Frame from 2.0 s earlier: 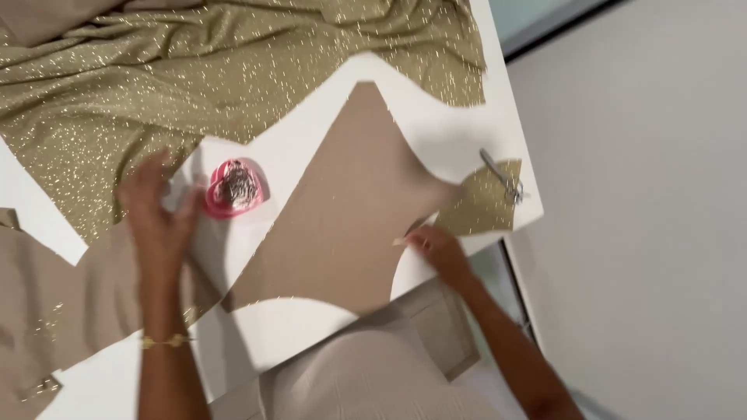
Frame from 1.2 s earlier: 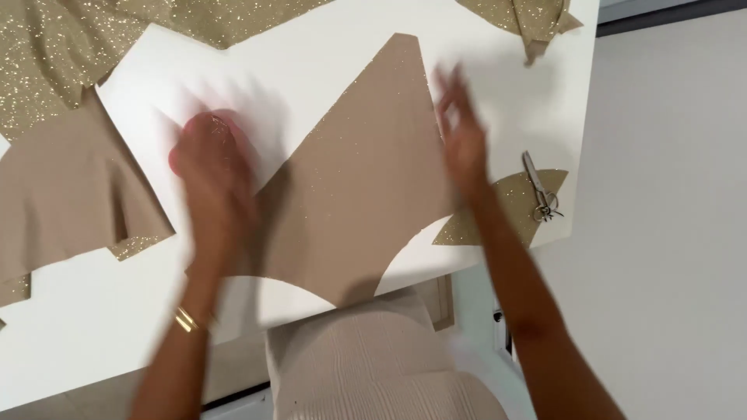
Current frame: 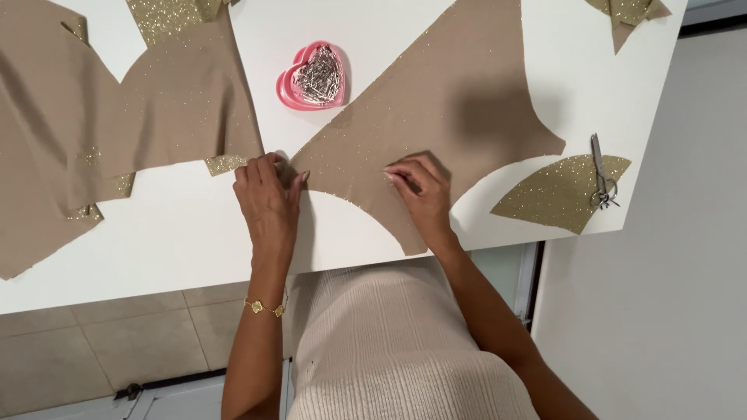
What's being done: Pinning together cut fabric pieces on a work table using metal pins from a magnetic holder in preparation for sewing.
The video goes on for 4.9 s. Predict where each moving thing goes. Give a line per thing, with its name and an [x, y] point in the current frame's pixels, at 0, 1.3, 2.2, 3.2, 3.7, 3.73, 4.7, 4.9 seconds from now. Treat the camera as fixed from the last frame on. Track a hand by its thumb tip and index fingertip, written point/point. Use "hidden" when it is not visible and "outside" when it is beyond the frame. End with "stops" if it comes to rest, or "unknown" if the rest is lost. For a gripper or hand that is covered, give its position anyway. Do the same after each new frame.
tan cut fabric panel with curved edges: [438, 123] [422, 138] [425, 138] [426, 121] [431, 118] [430, 119] [437, 124] [439, 125]
metal sewing pin: [384, 170] [294, 183] [292, 191] hidden hidden hidden hidden hidden
left hand: [304, 174]/[280, 158] [291, 182]/[286, 181] [286, 177]/[264, 172] [320, 199]/[298, 169] [317, 165]/[305, 148] [317, 164]/[305, 148] [322, 156]/[314, 149] [321, 150]/[314, 148]
right hand: [386, 172]/[387, 167] [302, 185]/[303, 181] [301, 190]/[311, 181] [319, 86]/[315, 68] [316, 75]/[323, 72] [317, 74]/[323, 71] [336, 158]/[338, 140] [336, 162]/[349, 140]

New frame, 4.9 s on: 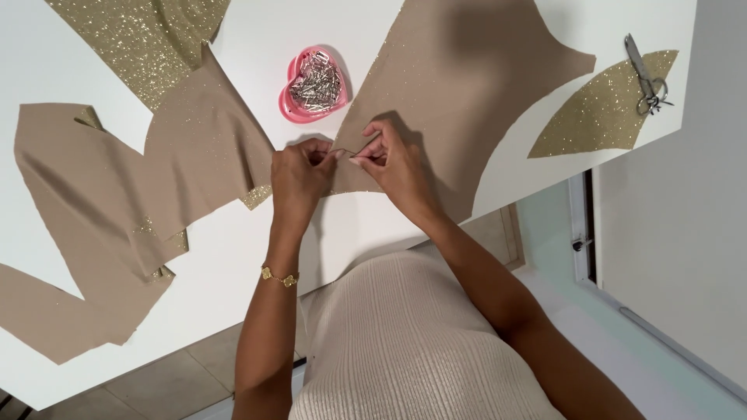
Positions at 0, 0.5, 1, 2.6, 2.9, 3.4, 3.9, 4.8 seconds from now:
tan cut fabric panel with curved edges: [453, 91] [452, 90] [439, 99] [437, 102] [435, 97] [432, 102] [442, 94] [449, 92]
right hand: [359, 162]/[365, 136] [360, 165]/[367, 135] [509, 406]/outside unknown

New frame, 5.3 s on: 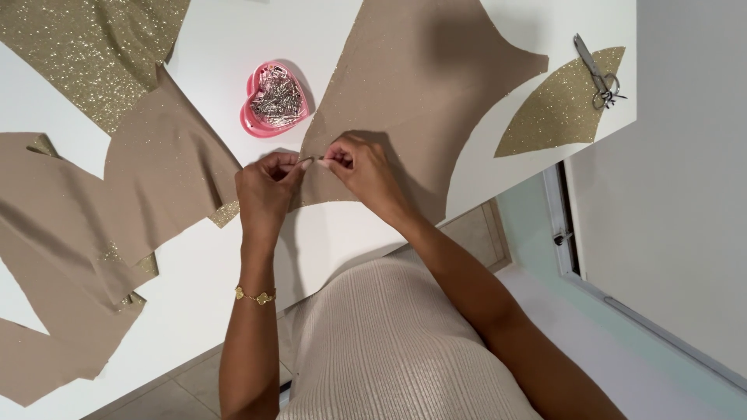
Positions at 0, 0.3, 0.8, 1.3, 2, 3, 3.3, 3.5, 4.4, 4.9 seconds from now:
left hand: [309, 161]/[303, 165] [307, 163]/[301, 166] [311, 167]/[304, 167] [303, 160]/[285, 144] [304, 167]/[293, 152] [294, 163]/[281, 146] [286, 175]/[289, 144] [355, 196]/[335, 154] [338, 137]/[322, 130] [341, 116]/[330, 124]
right hand: [326, 163]/[327, 161] [326, 169]/[326, 167] [321, 166]/[320, 165] [321, 169]/[320, 166] [320, 168]/[319, 164] [332, 164]/[334, 147] [395, 147]/[411, 111] [390, 158]/[408, 119] [482, 241]/[469, 233] [370, 113]/[372, 107]

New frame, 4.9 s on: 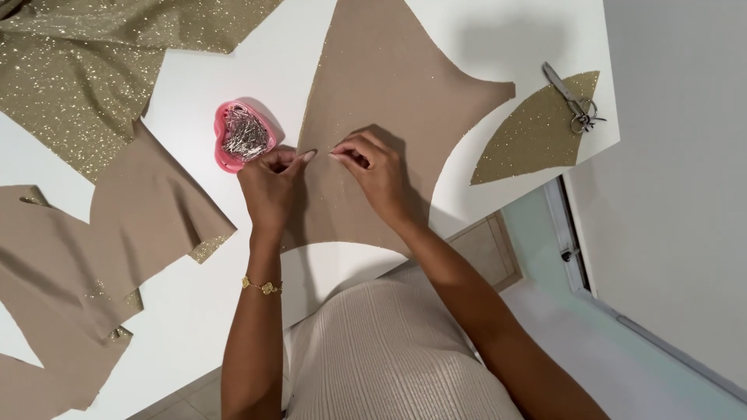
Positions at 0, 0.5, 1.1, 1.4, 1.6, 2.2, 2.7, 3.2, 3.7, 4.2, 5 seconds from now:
metal sewing pin: [328, 154] [311, 198] [340, 309] [369, 315] [391, 296] [389, 287] [378, 267] [308, 155] [314, 160] stops
left hand: [313, 154]/[303, 161] [293, 149]/[302, 153] [305, 161]/[289, 158] [304, 157]/[293, 161] [304, 152]/[291, 158] [306, 160]/[287, 157] [313, 154]/[303, 161] [307, 157]/[301, 160] [305, 155]/[299, 155] [308, 158]/[301, 154] [300, 157]/[278, 147]
right hand: [334, 153]/[335, 148] [328, 215]/[332, 215] [365, 315]/[372, 315] [383, 316]/[391, 315] [397, 296]/[401, 293] [394, 289]/[396, 285] [380, 272]/[382, 252] [321, 157]/[310, 151] [324, 166]/[322, 160] [319, 165]/[320, 153] [315, 164]/[326, 153]

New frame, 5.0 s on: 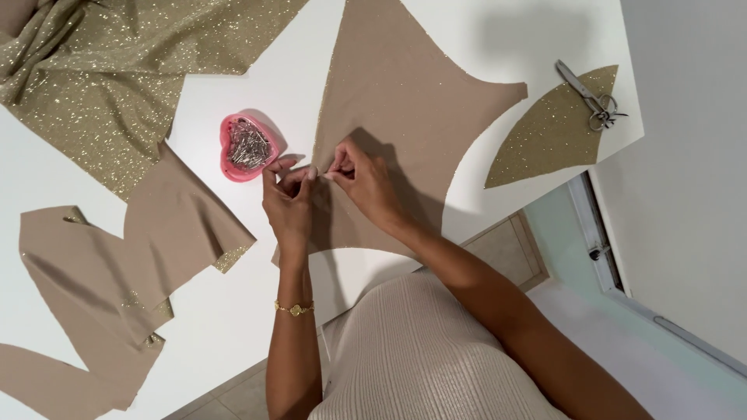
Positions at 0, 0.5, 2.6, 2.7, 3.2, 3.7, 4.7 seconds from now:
tan cut fabric panel with curved edges: [397, 131] [399, 132] [371, 158] [371, 158] [371, 158] [371, 158] [391, 150]
metal sewing pin: hidden hidden hidden hidden hidden [226, 168] [422, 113]
right hand: [329, 177]/[339, 166] [332, 175]/[352, 169] [251, 377]/[256, 394] [268, 338]/[264, 355] [243, 172]/[237, 168] [231, 168]/[228, 163] [429, 114]/[427, 112]

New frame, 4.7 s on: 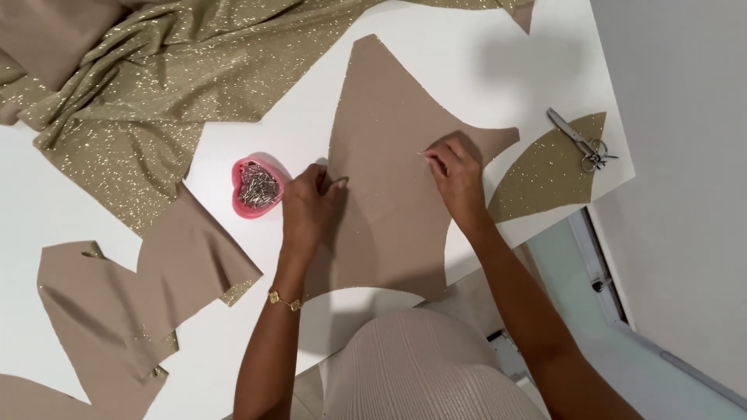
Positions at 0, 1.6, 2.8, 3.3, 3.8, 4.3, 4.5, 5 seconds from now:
pink heart-shaped pin holder: [258, 187] [258, 187] [258, 187] [258, 187] [258, 187] [258, 186] [254, 178] [249, 163]
metal sewing pin: [420, 153] [338, 174] hidden hidden hidden hidden hidden hidden
left hand: [341, 185]/[331, 179] [323, 173]/[313, 163] [368, 222]/[361, 198] [349, 232]/[336, 208] [276, 220]/[230, 210] [279, 200]/[213, 184] [276, 192]/[208, 177] [279, 189]/[238, 170]
right hand: [427, 154]/[425, 152] [347, 180]/[347, 173] [268, 187]/[263, 178] [256, 191]/[257, 188] [251, 186]/[247, 182] [258, 191]/[251, 182] [251, 191]/[247, 183] [261, 179]/[259, 170]

